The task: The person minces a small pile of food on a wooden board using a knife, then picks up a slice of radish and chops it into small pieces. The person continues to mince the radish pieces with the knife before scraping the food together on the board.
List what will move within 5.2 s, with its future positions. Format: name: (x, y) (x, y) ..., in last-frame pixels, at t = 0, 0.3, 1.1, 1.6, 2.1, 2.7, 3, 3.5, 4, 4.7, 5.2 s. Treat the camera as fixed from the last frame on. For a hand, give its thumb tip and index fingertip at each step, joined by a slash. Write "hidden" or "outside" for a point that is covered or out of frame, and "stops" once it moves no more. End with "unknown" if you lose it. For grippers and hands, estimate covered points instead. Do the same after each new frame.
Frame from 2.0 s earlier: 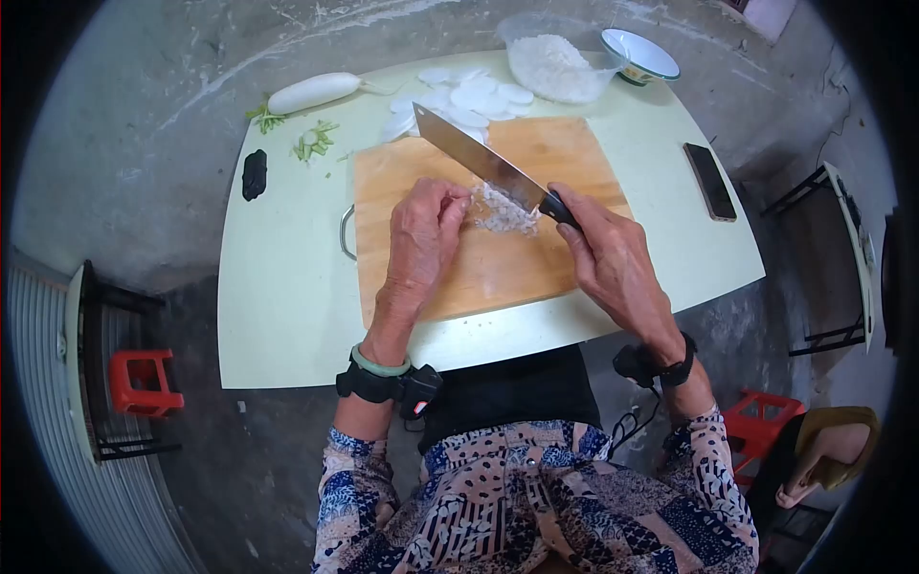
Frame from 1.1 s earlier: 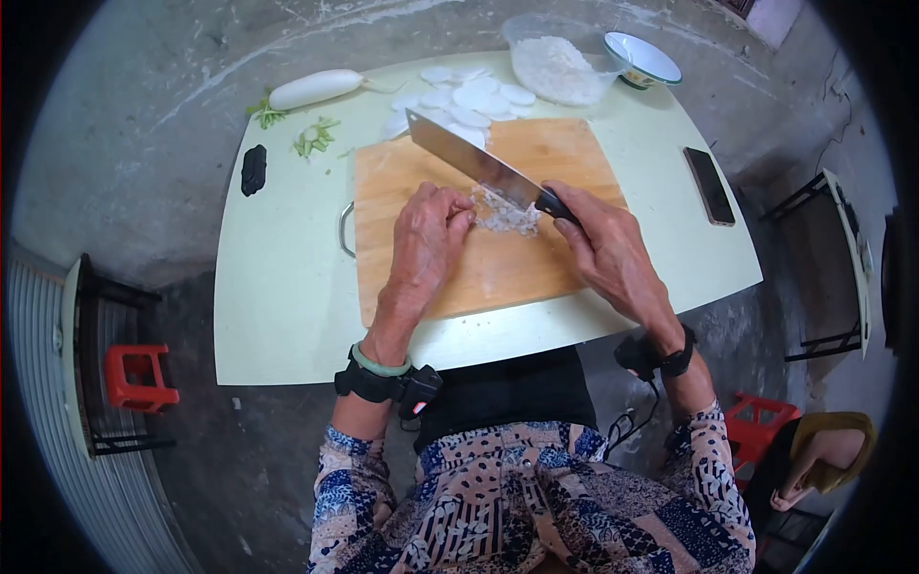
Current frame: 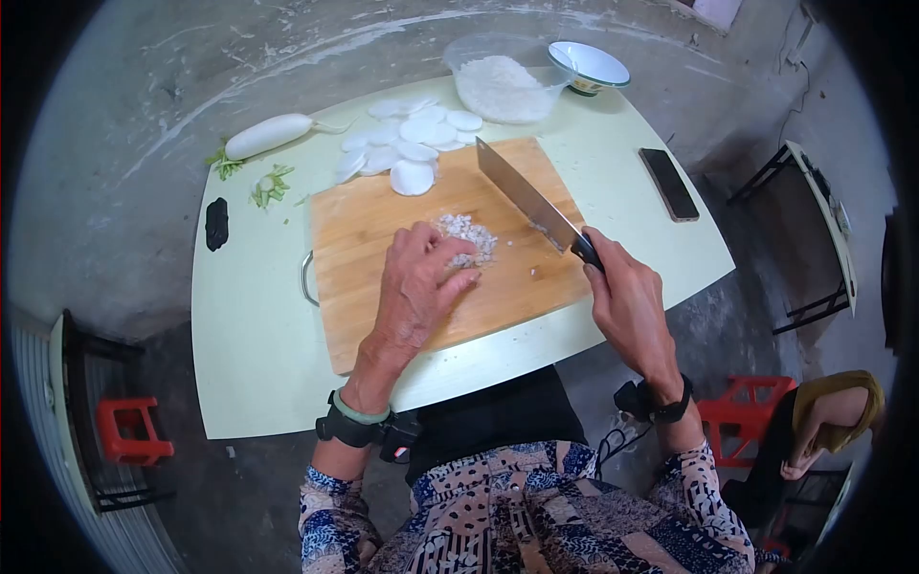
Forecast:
cleaver with black handle: (531, 202) (515, 222) (498, 215) (513, 226) (464, 217) (447, 220) (445, 222) (440, 210) (454, 201) (459, 189) (475, 218)
left hand: (465, 273)/(460, 248) (517, 302)/(526, 282) (427, 242)/(420, 221) (487, 266)/(473, 225) (458, 252)/(450, 235) (453, 258)/(437, 242) (447, 259)/(432, 246) (440, 261)/(427, 256) (453, 255)/(446, 247) (434, 251)/(438, 238) (455, 265)/(440, 236)
right hand: (592, 268)/(589, 230) (568, 298)/(564, 251) (570, 280)/(560, 236) (578, 298)/(566, 246) (540, 276)/(521, 226) (526, 274)/(517, 225) (524, 274)/(514, 229) (521, 274)/(510, 224) (528, 259)/(520, 215) (538, 252)/(528, 207) (559, 280)/(543, 237)

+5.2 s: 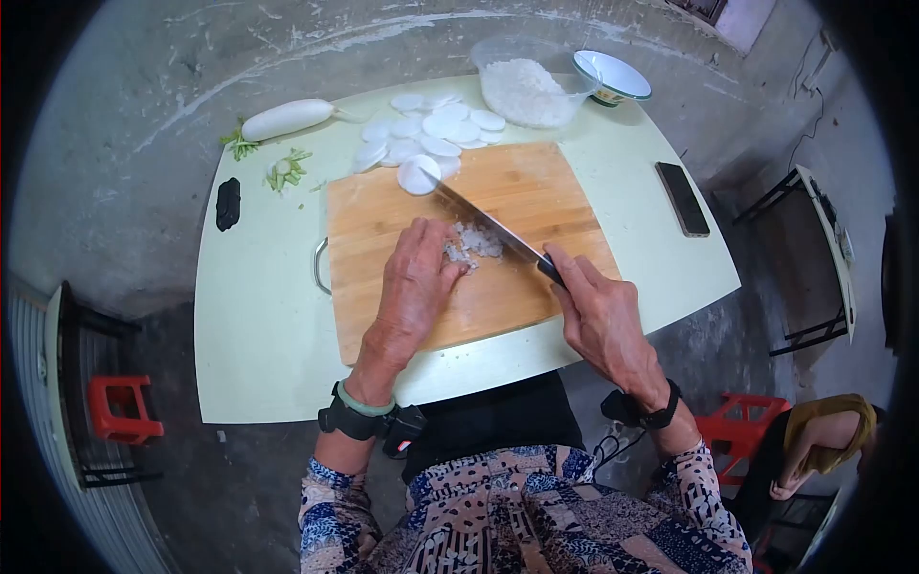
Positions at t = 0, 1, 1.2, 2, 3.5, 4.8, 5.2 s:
cleaver with black handle: (487, 221) (461, 215) (453, 224) (447, 231) (449, 211) (462, 226) (484, 221)
left hand: (461, 265)/(449, 235) (443, 254)/(433, 251) (446, 253)/(439, 248) (433, 225)/(425, 223) (396, 222)/(399, 209) (355, 220)/(354, 202) (413, 232)/(415, 214)
right hand: (563, 290)/(553, 246) (539, 284)/(529, 241) (529, 285)/(517, 243) (513, 287)/(502, 242) (534, 276)/(522, 232) (541, 298)/(531, 254) (562, 283)/(551, 244)

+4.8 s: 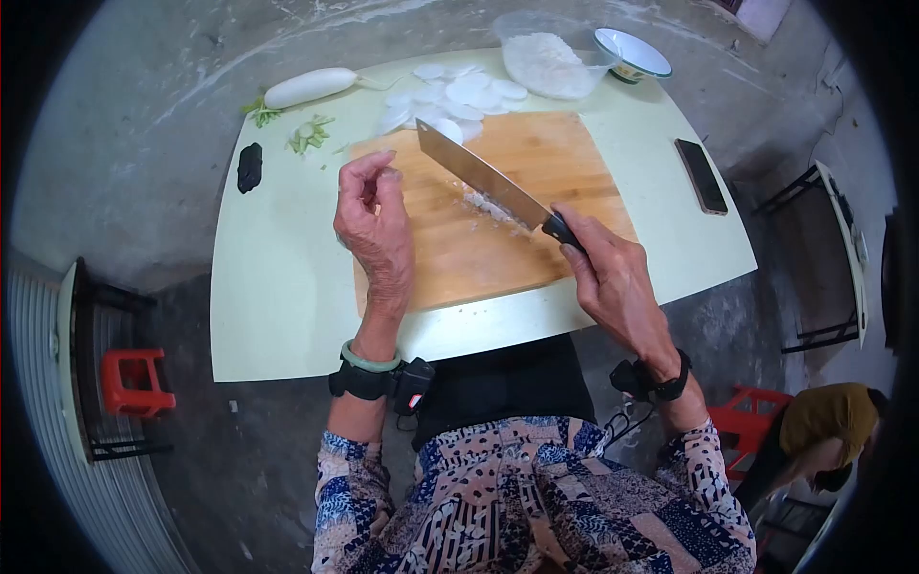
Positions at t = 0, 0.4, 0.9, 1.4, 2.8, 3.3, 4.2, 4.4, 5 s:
cleaver with black handle: (488, 181) (510, 178) (524, 177) (503, 183) (528, 173) (505, 183) (512, 176) (549, 166) (499, 182)
left hand: (383, 174)/(382, 157) (440, 189)/(442, 172) (478, 224)/(472, 201) (470, 220)/(460, 204) (478, 214)/(467, 212) (479, 215)/(470, 213) (477, 215)/(477, 204) (456, 198)/(461, 181) (449, 218)/(451, 206)
right hand: (566, 255)/(556, 209) (586, 242)/(576, 202) (592, 241)/(586, 201) (579, 242)/(569, 201) (595, 236)/(589, 195) (579, 246)/(571, 202) (582, 244)/(576, 201) (600, 232)/(599, 193) (572, 245)/(566, 204)

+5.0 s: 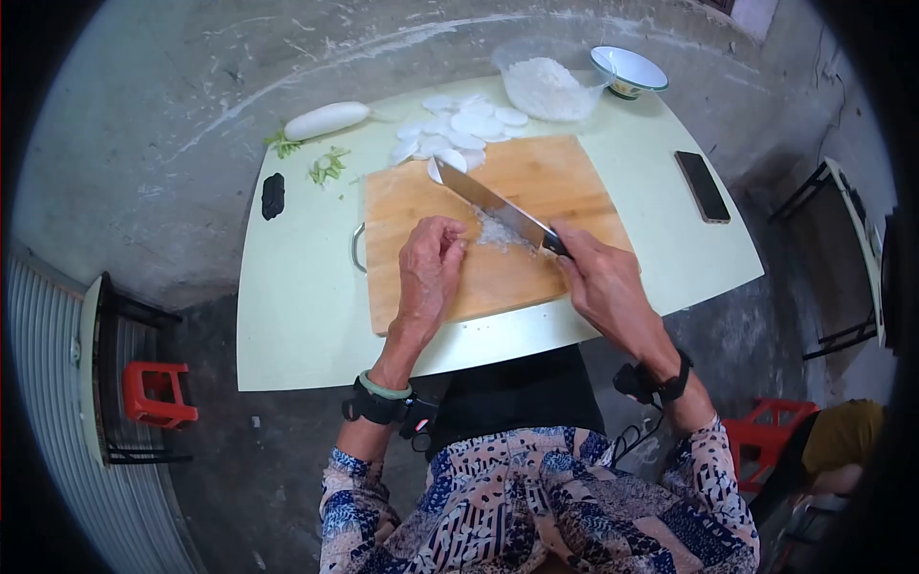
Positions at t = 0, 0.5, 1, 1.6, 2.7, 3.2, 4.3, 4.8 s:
cleaver with black handle: (495, 207) (475, 222) (489, 200) (549, 202) (497, 196) (477, 204) stops
left hand: (455, 241)/(456, 230) (440, 241)/(442, 229) (452, 248)/(456, 232) (512, 250)/(505, 225) (465, 230)/(472, 215) (453, 246)/(447, 226) stops
right hand: (566, 262)/(559, 224) (554, 278)/(540, 234) (561, 267)/(553, 227) (602, 275)/(599, 228) (570, 254)/(559, 210) (563, 263)/(542, 212) (567, 276)/(549, 221) (563, 282)/(546, 220)

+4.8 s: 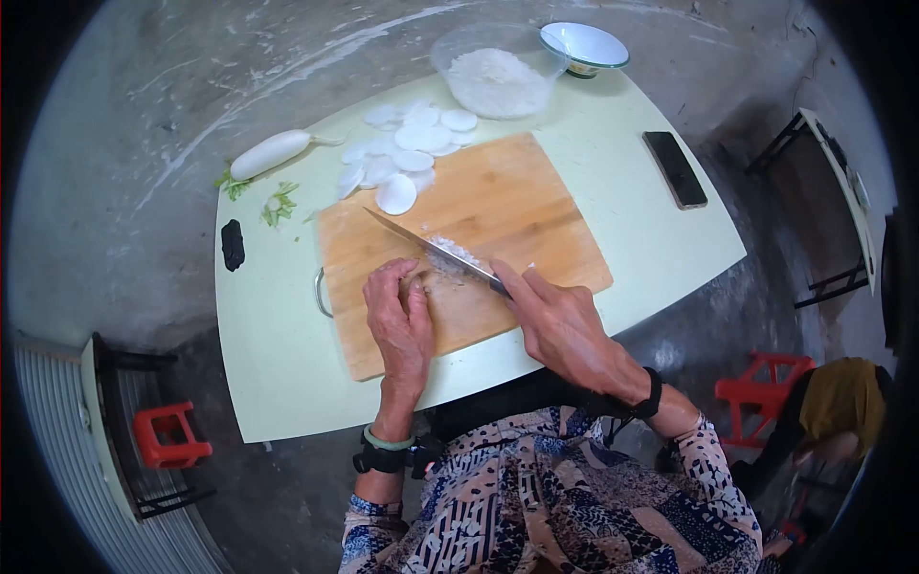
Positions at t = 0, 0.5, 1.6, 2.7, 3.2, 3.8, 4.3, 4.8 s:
cleaver with black handle: (435, 250) (495, 223) (498, 246) (520, 216) (563, 59) (550, 56) (583, 74) (532, 213)
pile of minced radish: (452, 258) (452, 258) (467, 260) (492, 210) hidden hidden hidden hidden
left hand: (411, 285)/(409, 266) (423, 273)/(427, 251) (479, 264)/(444, 219) (402, 173)/(435, 157) (545, 11)/(564, 22) (532, 29)/(531, 23) (454, 9)/(470, 14) (385, 199)/(371, 185)
right hand: (528, 315)/(503, 257) (560, 287)/(551, 241) (549, 315)/(546, 279) (580, 273)/(562, 247) (600, 94)/(582, 92) (588, 80)/(571, 78) (638, 122)/(619, 106) (596, 272)/(579, 239)

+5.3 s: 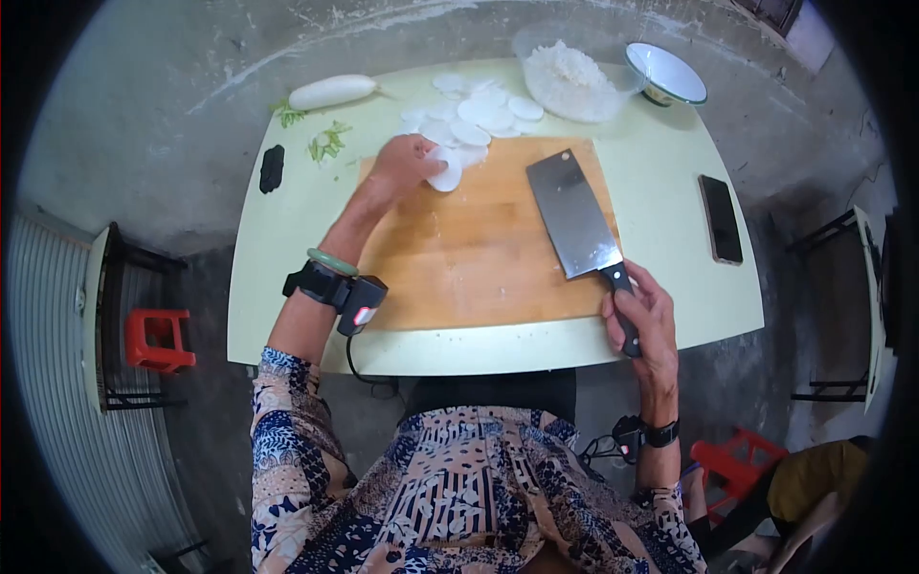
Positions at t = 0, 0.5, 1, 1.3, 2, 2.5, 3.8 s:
cleaver with black handle: (577, 222) (466, 301) (458, 244) (553, 224) (520, 237) (499, 229) (480, 223)
round white radish slice: (444, 169) (338, 218) (370, 247) (461, 244) (479, 245) (473, 245) (468, 249)
left hand: (442, 168)/(434, 153) (328, 211)/(333, 203) (365, 242)/(363, 235) (452, 248)/(443, 234) (482, 261)/(471, 239) (478, 263)/(467, 243) (473, 263)/(465, 250)
right hand: (614, 293)/(611, 264) (545, 365)/(529, 325) (532, 307)/(522, 269) (603, 306)/(599, 266) (575, 325)/(569, 268) (565, 306)/(550, 250) (547, 300)/(528, 244)

